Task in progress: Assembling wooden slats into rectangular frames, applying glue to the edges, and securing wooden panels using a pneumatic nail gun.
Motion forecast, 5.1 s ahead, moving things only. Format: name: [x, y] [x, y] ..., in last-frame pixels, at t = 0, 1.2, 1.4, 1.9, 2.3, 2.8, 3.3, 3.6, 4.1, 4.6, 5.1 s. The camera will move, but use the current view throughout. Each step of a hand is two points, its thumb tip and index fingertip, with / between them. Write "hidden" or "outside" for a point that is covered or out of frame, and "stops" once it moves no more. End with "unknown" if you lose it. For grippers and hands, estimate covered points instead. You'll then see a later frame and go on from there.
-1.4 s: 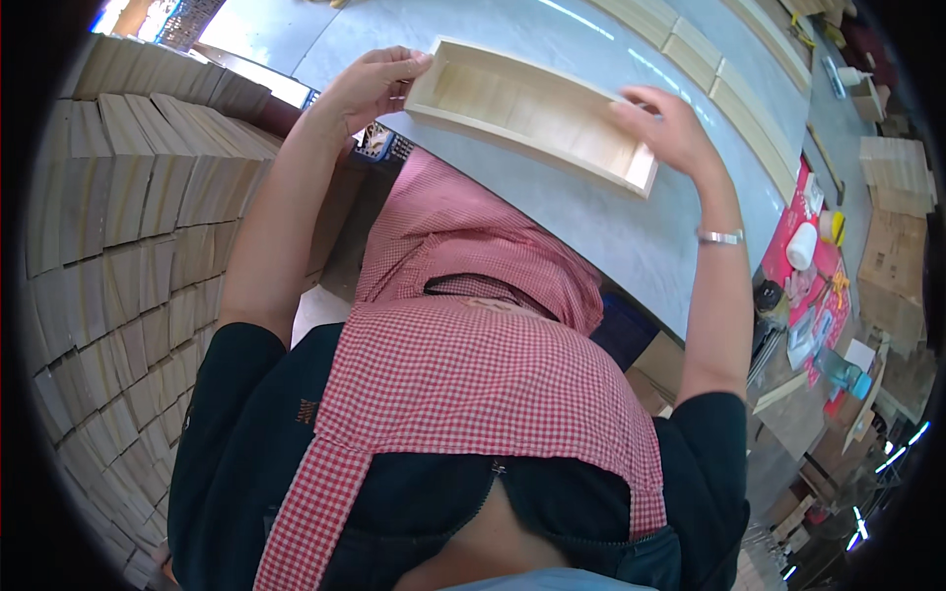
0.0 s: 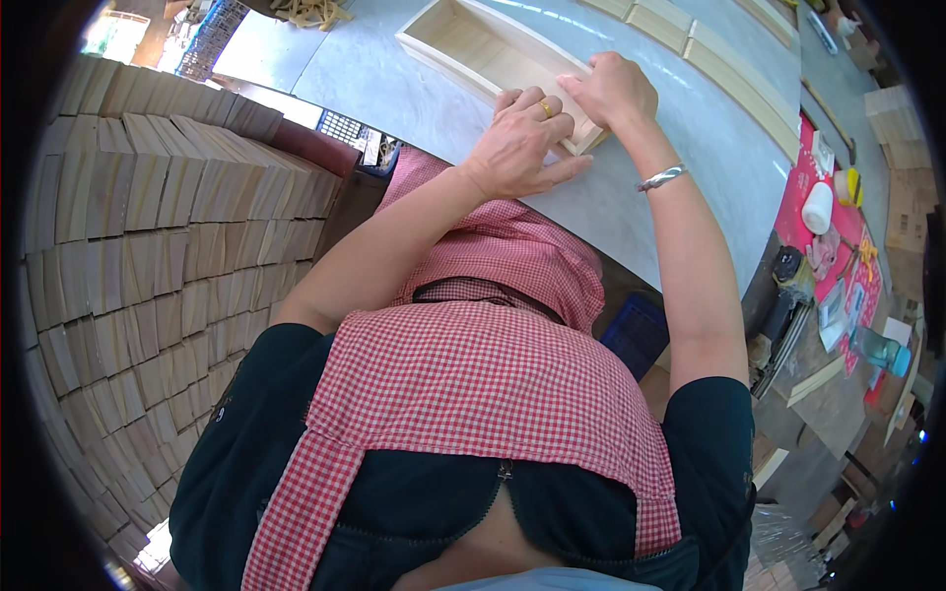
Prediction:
open wooden box with base: [500, 66] outside hidden hidden hidden hidden hidden hidden hidden hidden hidden
folding wooden slat frame: [650, 25] [650, 25] [650, 25] [650, 25] [650, 25] [650, 25] [650, 25] [615, 10] [599, 26] [617, 50] [579, 13]
left hand: [582, 163]/[563, 140] [417, 105]/[347, 61] [157, 172]/[103, 148] unknown
right hand: [573, 80]/[593, 91] [478, 51]/[481, 54] [355, 63]/[350, 52] [332, 161]/[323, 146] [331, 183]/[329, 171] [382, 190]/[382, 182] [631, 70]/[639, 52] [736, 118]/[741, 97] [735, 154]/[742, 143] [775, 226]/[780, 223] [664, 140]/[668, 119]

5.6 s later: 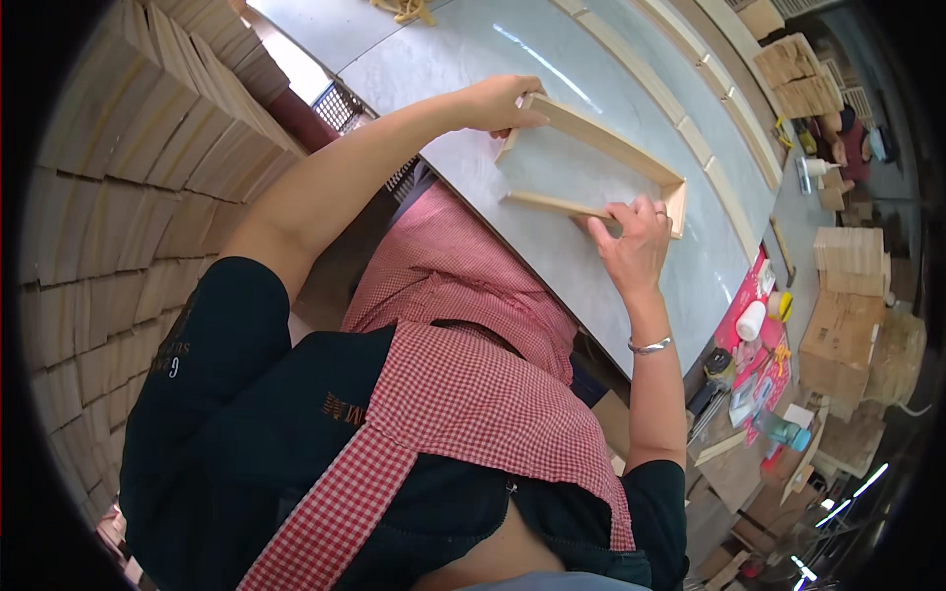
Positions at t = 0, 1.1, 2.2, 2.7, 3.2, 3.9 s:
folding wooden slat frame: [594, 174] [597, 166] [583, 176] [603, 224] [612, 232] [604, 223]
left hand: [536, 122]/[535, 106] [510, 180]/[536, 106] [475, 176]/[511, 101] [505, 208]/[551, 137] [510, 183]/[571, 113] [587, 23]/[581, 30]
right hand: [598, 215]/[612, 208] [539, 193]/[536, 155] [643, 261]/[672, 198] [644, 321]/[686, 268] [651, 322]/[693, 270] [690, 309]/[722, 282]

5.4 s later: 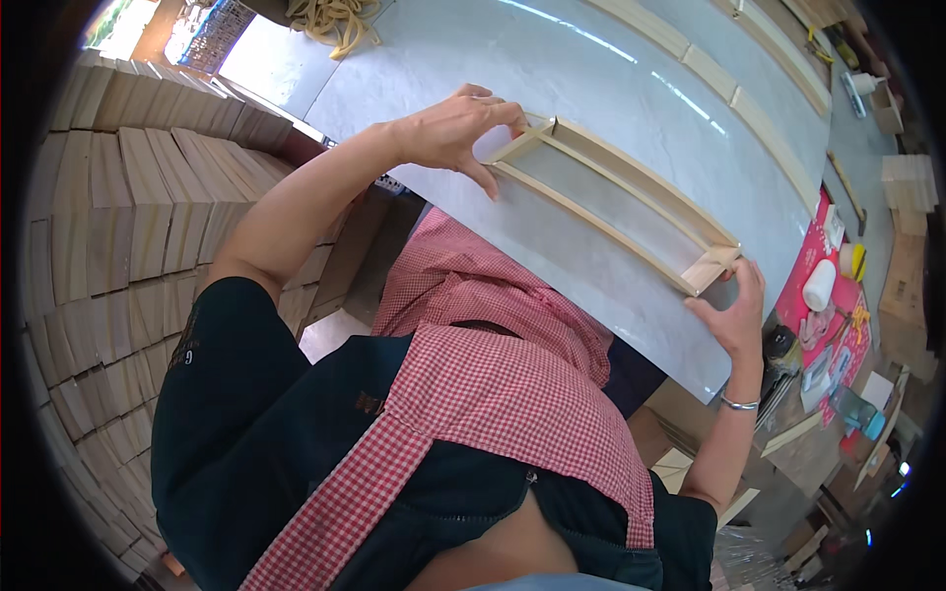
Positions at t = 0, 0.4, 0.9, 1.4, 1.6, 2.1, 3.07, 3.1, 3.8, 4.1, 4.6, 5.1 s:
folding wooden slat frame: [612, 205] [615, 203] [618, 201] [620, 199] [617, 196] [619, 193] [620, 188] [622, 187] [613, 202] [602, 207] [608, 210] [609, 202]
yellow rubber band: [618, 185] [607, 203] [598, 216] [596, 220] [593, 221] [598, 220] [602, 217] [604, 217] [594, 233] hidden hidden hidden
left hand: [491, 202]/[511, 133] [511, 192]/[495, 148] [522, 180]/[492, 159] [498, 171]/[488, 158] [496, 169]/[484, 159] [504, 165]/[523, 149] [508, 134]/[512, 125] [509, 133]/[513, 124] [509, 135]/[520, 119] [482, 185]/[516, 103] [491, 194]/[524, 109] [490, 205]/[527, 120]
right hand: [687, 299]/[723, 277] [684, 296]/[712, 303] [687, 294]/[694, 328] [688, 292]/[694, 326] [691, 292]/[700, 325] [693, 293]/[705, 322] [709, 262]/[723, 243] [711, 263]/[724, 245] [716, 260]/[720, 250] [675, 325]/[728, 258] [670, 311]/[720, 240] [683, 289]/[729, 222]

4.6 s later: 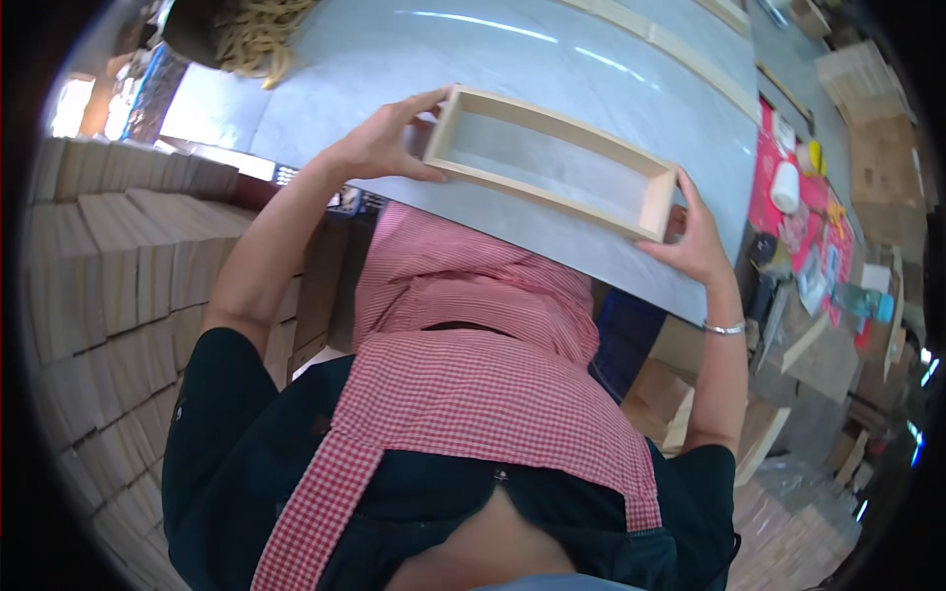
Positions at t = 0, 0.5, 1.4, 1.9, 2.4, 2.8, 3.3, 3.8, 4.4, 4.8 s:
folding wooden slat frame: [553, 161] [553, 154] [555, 158] [555, 158] [541, 135] [544, 134] [539, 152] [537, 148] [554, 151] [556, 154]
white glue bottle with red nozzle: [785, 186] [785, 186] [785, 186] [810, 179] [567, 178] [534, 170] [539, 117] [609, 144] [711, 216] [722, 247]
left hand: [436, 177]/[449, 90] [438, 188]/[455, 99] [395, 148]/[401, 95] [378, 165]/[381, 191] [447, 167]/[444, 149] [447, 168]/[444, 149] [446, 170]/[445, 151] [442, 171]/[441, 153] [434, 169]/[435, 150] [434, 169]/[433, 151]
right hand: [644, 245]/[671, 163] [650, 220]/[676, 145] [747, 185]/[774, 166] [806, 182]/[814, 196] [579, 191]/[622, 151] [532, 186]/[576, 139] [530, 133]/[575, 93] [600, 156]/[647, 127] [703, 221]/[743, 213] [711, 254]/[753, 248]

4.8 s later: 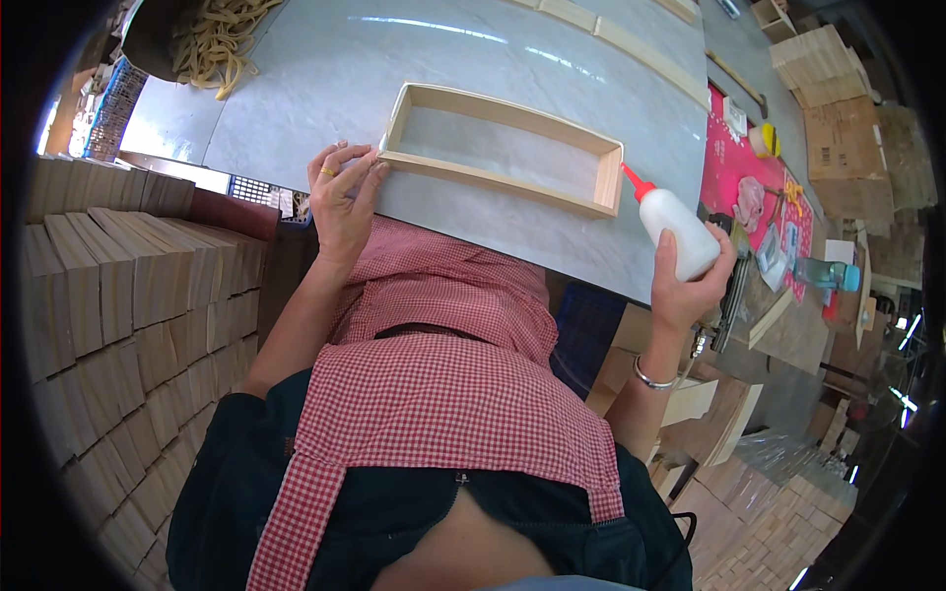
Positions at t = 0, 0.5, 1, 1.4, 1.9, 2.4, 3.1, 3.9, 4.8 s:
folding wooden slat frame: [503, 148] [503, 143] [500, 142] [502, 141] [501, 146] [500, 157] [478, 147] [495, 144] [488, 173]
white glue bottle with red nozzle: [676, 229] [594, 245] [496, 200] [600, 247] [665, 280] [756, 162] [733, 158] stops
thin rectangular wooden panel: hidden hidden hidden hidden hidden hidden [704, 394] [698, 173] [511, 130]
left hand: [382, 170]/[381, 151] [385, 165]/[389, 153] [388, 165]/[390, 152] [383, 167]/[385, 153] [376, 163]/[379, 150] [359, 178]/[364, 168] [335, 160]/[337, 148] [385, 175]/[378, 150] [392, 168]/[383, 146]
right hand: [665, 237]/[707, 227] [583, 261]/[631, 231] [487, 216]/[535, 176] [588, 258]/[638, 235] [656, 288]/[699, 279] [750, 167]/[768, 182] [698, 374]/[698, 406] [671, 270]/[721, 220] [588, 194]/[578, 101]

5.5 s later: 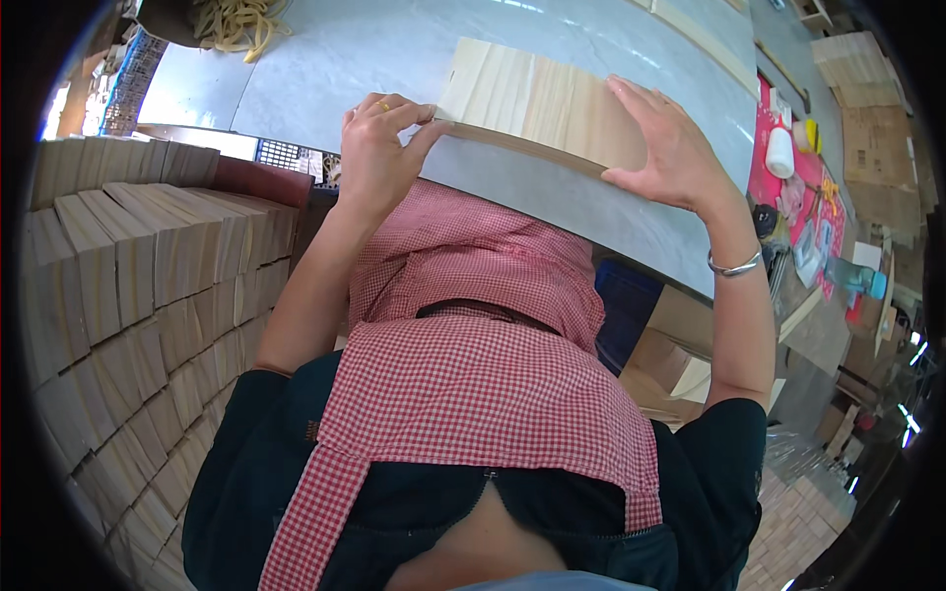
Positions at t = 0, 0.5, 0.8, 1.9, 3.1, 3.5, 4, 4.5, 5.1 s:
folding wooden slat frame: [538, 143] [553, 153] [556, 153] [555, 155] [558, 143] [556, 145] [581, 157] [605, 165] [601, 168]
thin rectangular wooden panel: [547, 106] [562, 113] [570, 116] [566, 115] [560, 99] [556, 98] [585, 110] [607, 120] [603, 125]
yellow pneumatic nail gun: [767, 225] [767, 225] [767, 225] [767, 225] [757, 230] [754, 224] [744, 208] stops
left hand: [446, 125]/[435, 116] [433, 125]/[424, 113] [426, 124]/[417, 112] [423, 129]/[409, 105] [638, 169]/[645, 125] [631, 174]/[644, 120] [522, 127]/[524, 85] [554, 135]/[554, 88] [550, 143]/[549, 95]
right hand: [618, 163]/[613, 86] [696, 182]/[701, 165] [672, 205]/[673, 200] [698, 217]/[714, 205] [735, 266]/[744, 265] [727, 257]/[732, 265] [718, 252]/[729, 247] [711, 245]/[720, 246] [707, 242]/[718, 246]

